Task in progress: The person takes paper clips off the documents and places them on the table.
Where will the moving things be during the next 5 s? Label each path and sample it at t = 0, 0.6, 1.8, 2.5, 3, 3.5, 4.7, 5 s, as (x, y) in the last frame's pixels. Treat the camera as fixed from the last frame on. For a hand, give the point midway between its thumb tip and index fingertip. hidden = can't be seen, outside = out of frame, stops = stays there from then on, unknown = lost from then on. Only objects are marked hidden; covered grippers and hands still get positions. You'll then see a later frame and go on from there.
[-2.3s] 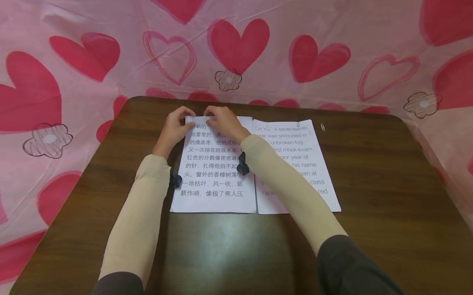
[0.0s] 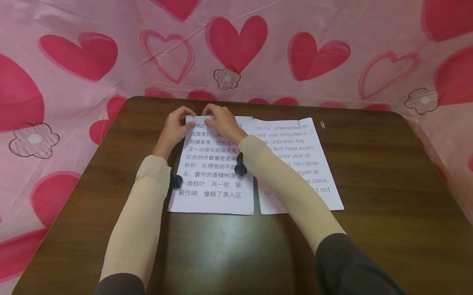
yellow paper clip: hidden hidden (219, 105) (243, 105) (259, 107) (274, 110) (308, 114) (318, 116)
right hand: (203, 116) (202, 113) (217, 101) (242, 102) (260, 103) (274, 106) (310, 110) (319, 111)

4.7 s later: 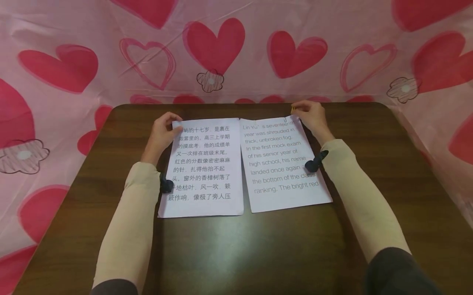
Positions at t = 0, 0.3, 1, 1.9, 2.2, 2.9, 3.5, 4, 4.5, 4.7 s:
yellow paper clip: (293, 111) (302, 112) (316, 116) (318, 121) stops
right hand: (295, 107) (304, 108) (318, 112) (321, 117) stops

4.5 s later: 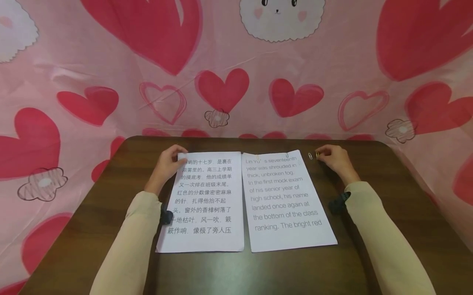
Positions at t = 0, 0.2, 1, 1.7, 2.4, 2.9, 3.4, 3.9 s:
left hand: (184, 156) (184, 156) (183, 155) (183, 156) (182, 156) (185, 153) (198, 151) (222, 151)

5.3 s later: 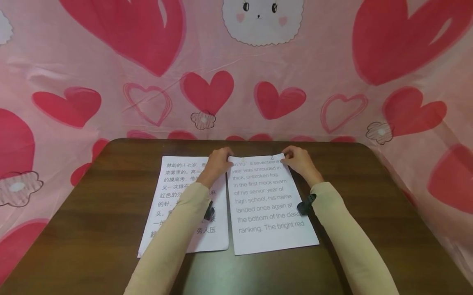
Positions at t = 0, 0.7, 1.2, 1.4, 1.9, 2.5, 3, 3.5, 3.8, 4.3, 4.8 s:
green paper clip: (272, 158) (272, 158) (272, 158) (276, 154) (276, 154) hidden hidden hidden hidden (283, 147) (297, 147)
right hand: (283, 156) (286, 156) (279, 149) (275, 153) (275, 155) (275, 153) (276, 151) (277, 149) (278, 149) (285, 144) (300, 140)

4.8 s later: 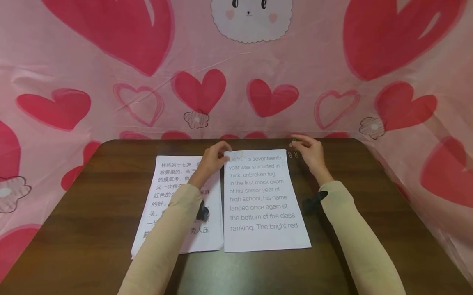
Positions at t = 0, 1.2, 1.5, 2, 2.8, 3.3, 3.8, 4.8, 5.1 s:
green paper clip: (290, 144) (303, 154) (302, 154) (302, 155) hidden hidden (301, 155) stops
right hand: (294, 138) (303, 152) (304, 153) (304, 152) (292, 142) (275, 140) (253, 141) (237, 155) (237, 155)

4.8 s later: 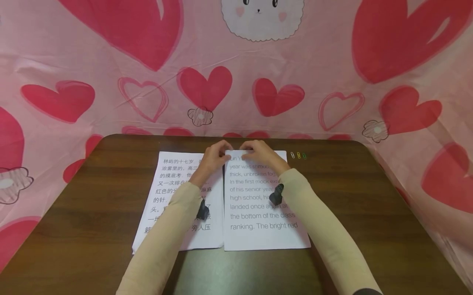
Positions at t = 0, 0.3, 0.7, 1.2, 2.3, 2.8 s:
pale orange paper clip: (242, 152) (242, 152) (242, 152) (242, 151) (283, 136) (306, 141)
right hand: (240, 154) (240, 154) (240, 153) (241, 152) (283, 134) (308, 142)

